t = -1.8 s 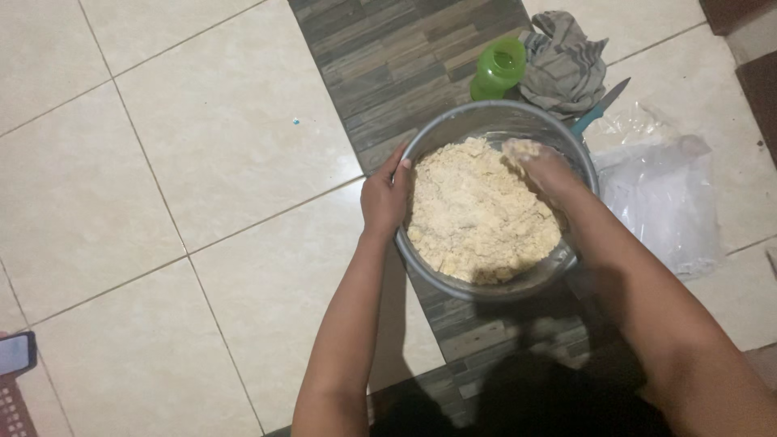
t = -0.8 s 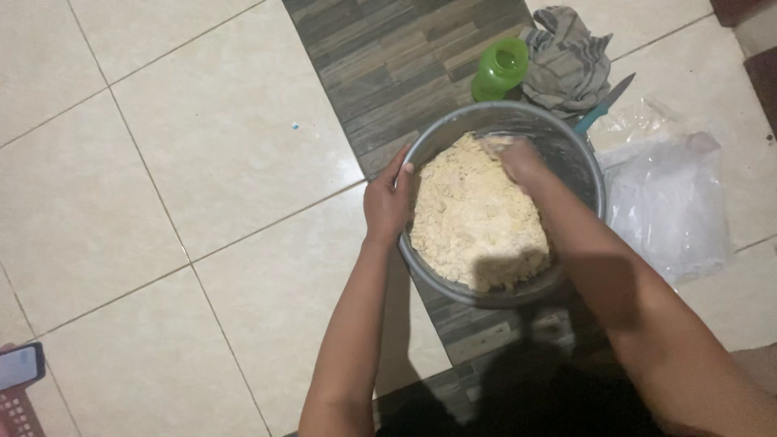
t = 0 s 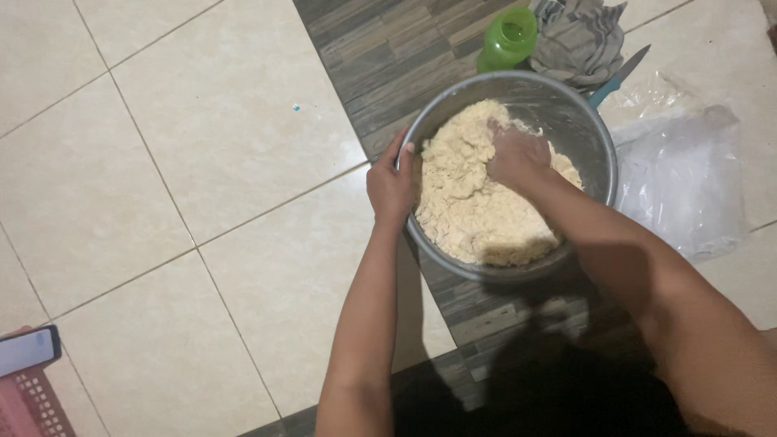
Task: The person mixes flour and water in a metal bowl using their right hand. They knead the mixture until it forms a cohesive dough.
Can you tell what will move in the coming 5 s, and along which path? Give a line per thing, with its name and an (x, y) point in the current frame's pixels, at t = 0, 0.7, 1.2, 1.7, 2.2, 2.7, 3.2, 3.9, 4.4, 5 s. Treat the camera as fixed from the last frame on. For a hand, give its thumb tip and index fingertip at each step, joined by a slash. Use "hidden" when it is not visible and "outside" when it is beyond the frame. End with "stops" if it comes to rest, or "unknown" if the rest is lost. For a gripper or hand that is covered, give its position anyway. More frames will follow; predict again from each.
crumbly pale yellow dough: (492, 188) (490, 188) (494, 183) (493, 177) (495, 177) (491, 182) (496, 184) (499, 168) stops
right hand: (494, 162)/(493, 124) (534, 162)/(528, 131) (516, 243)/(468, 201) (482, 185)/(481, 159) (487, 167)/(496, 171) (498, 164)/(501, 143) (513, 226)/(483, 192) (462, 238)/(438, 210) (469, 190)/(474, 135) (464, 172)/(485, 190)

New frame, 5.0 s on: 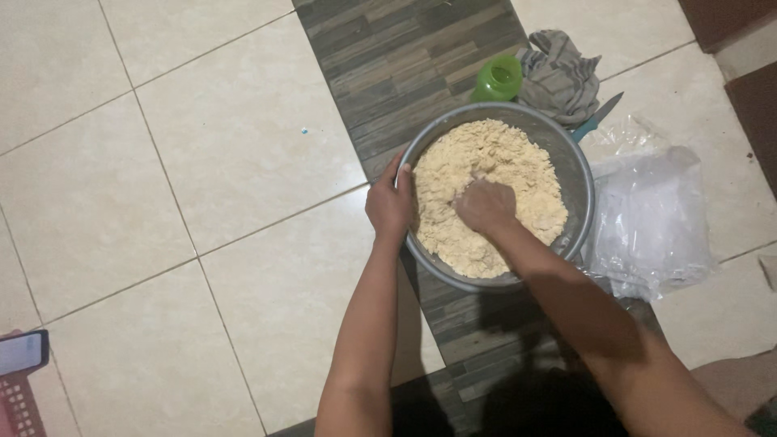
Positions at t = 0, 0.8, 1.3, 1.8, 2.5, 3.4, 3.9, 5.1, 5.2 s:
left hand: (406, 167)/(402, 154) (403, 177)/(399, 163) (405, 176)/(399, 162) (404, 174)/(400, 160) (405, 175)/(399, 162) (415, 150)/(416, 129) stops
right hand: (457, 195)/(475, 213) (486, 193)/(494, 187) (499, 187)/(504, 180) (512, 180)/(503, 168) (422, 188)/(432, 170) (437, 210)/(442, 187) (470, 145)/(481, 133) (508, 144)/(502, 142) (503, 135)/(494, 143)

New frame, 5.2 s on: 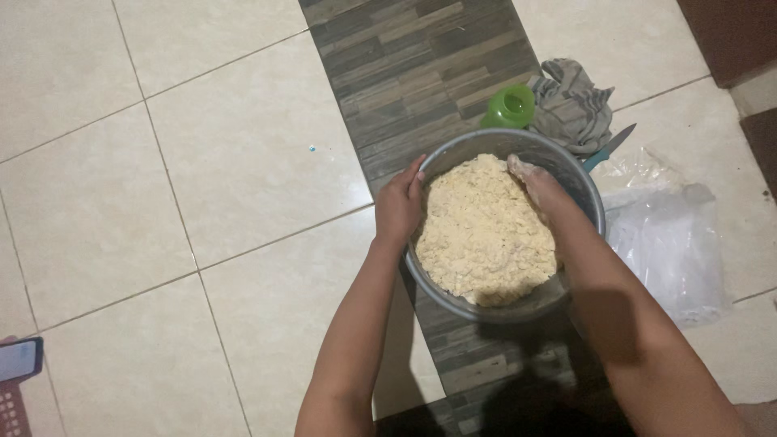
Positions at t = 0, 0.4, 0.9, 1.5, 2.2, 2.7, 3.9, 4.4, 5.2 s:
right hand: (512, 162)/(503, 168) (475, 158)/(481, 167) (440, 175)/(452, 170) (454, 284)/(443, 247) (492, 266)/(468, 223) (481, 224)/(480, 172) (514, 209)/(513, 184) (519, 199)/(524, 191) (437, 258)/(419, 233)

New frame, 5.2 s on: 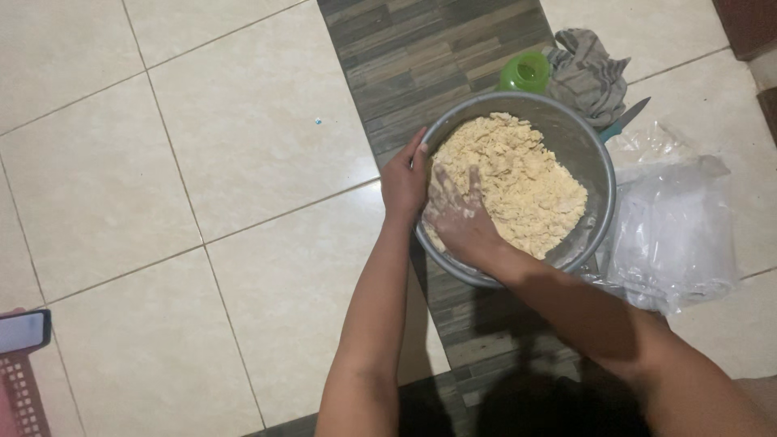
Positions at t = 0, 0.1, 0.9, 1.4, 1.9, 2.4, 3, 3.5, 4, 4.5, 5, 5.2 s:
round gray metal bowl: (514, 189) (516, 189) (515, 185) (515, 189) (507, 212) (497, 211) (498, 214) (501, 209) (500, 206) (502, 200) (496, 193) (491, 194)
crumbly pale yellow dough: (504, 189) (507, 191) (503, 187) (503, 189) (492, 216) (488, 215) (481, 217) (491, 214) (483, 213) (474, 218) (486, 206) (481, 205)
left hand: (424, 145)/(424, 130) (425, 145)/(425, 128) (424, 144)/(424, 128) (424, 149)/(422, 134) (415, 170)/(413, 155) (399, 231)/(391, 218) (424, 143)/(422, 136) (415, 146)/(413, 145) (418, 145)/(419, 134) (418, 141)/(417, 133) (397, 188)/(391, 173) (397, 222)/(388, 208)
right hand: (445, 230)/(427, 204) (444, 208)/(430, 175) (475, 206)/(448, 163) (449, 203)/(471, 188) (444, 202)/(454, 163) (478, 240)/(480, 207) (471, 179)/(497, 143) (449, 211)/(443, 175) (519, 191)/(546, 173) (443, 148)/(450, 151) (466, 222)/(489, 211) (509, 210)/(514, 178)

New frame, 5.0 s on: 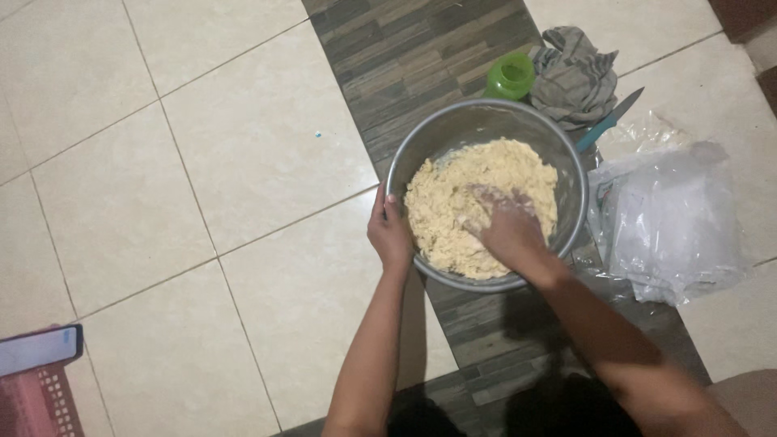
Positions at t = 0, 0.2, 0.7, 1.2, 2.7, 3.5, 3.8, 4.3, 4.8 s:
crumbly pale yellow dough: (480, 208) (475, 207) (478, 215) (480, 216) (482, 217) (481, 214) (478, 215) (476, 217) (467, 220)
left hand: (390, 194)/(385, 180) (393, 228)/(384, 215) (385, 214)/(371, 205) (394, 169)/(395, 159) stops
right hand: (461, 224)/(484, 212) (502, 209)/(506, 178) (513, 197)/(514, 167) (489, 162)/(504, 147) (470, 266)/(446, 220) (515, 149)/(518, 170) (489, 138)/(505, 165) (475, 140)/(489, 150) (423, 186)/(434, 168)

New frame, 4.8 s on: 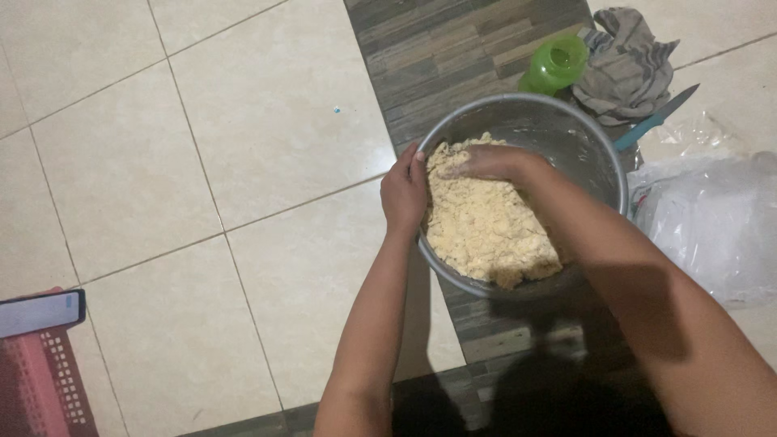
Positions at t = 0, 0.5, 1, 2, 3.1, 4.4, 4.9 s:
crumbly pale yellow dough: (488, 215) (501, 210) (496, 205) (500, 198) (502, 194) (508, 203) (509, 200)
left hand: (420, 153)/(417, 142) (419, 155)/(418, 143) (419, 158)/(417, 146) (420, 154)/(420, 140) (360, 256)/(357, 257) (420, 163)/(422, 140) (419, 164)/(417, 142)
right hand: (446, 175)/(457, 156) (499, 273)/(479, 225) (507, 165)/(516, 165) (518, 157)/(521, 145) (521, 193)/(527, 158) (432, 217)/(440, 188) (514, 238)/(523, 179)

